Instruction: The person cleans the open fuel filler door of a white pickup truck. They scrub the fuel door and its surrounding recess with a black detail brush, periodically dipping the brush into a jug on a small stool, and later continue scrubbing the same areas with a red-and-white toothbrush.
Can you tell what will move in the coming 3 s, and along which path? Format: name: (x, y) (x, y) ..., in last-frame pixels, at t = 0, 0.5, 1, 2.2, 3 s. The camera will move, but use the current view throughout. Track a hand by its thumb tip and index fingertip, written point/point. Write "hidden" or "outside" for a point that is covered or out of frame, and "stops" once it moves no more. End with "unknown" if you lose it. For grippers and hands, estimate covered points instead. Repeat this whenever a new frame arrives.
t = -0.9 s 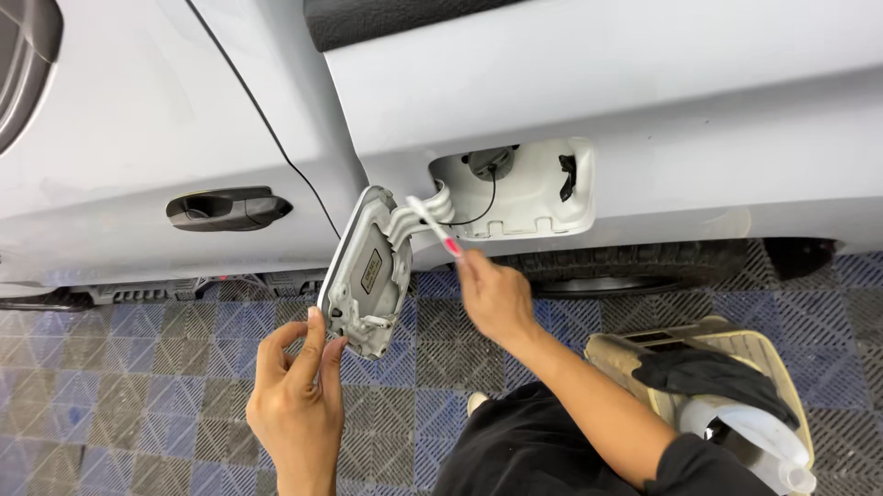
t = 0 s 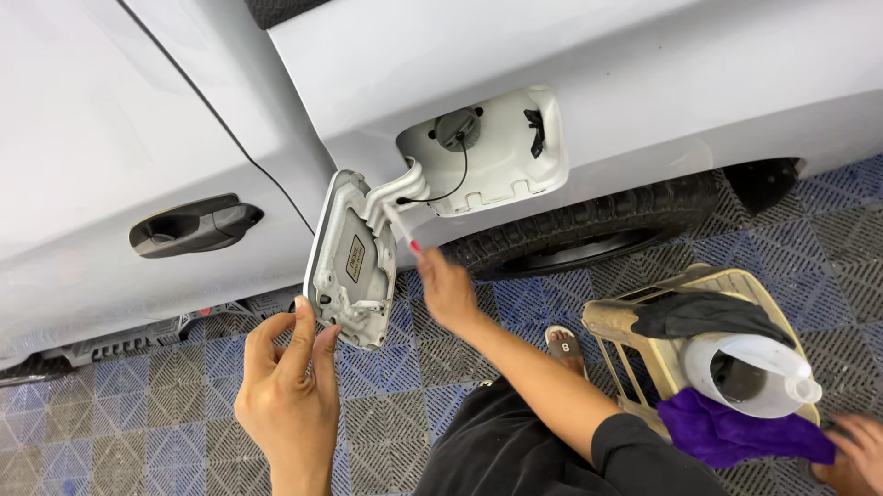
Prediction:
red-and-white toothbrush: (407, 236) (400, 254) (421, 239) (464, 216) (406, 295)
right hand: (419, 248)/(421, 248) (408, 255)/(409, 254) (436, 245)/(439, 241) (484, 221)/(485, 215) (408, 302)/(407, 316)

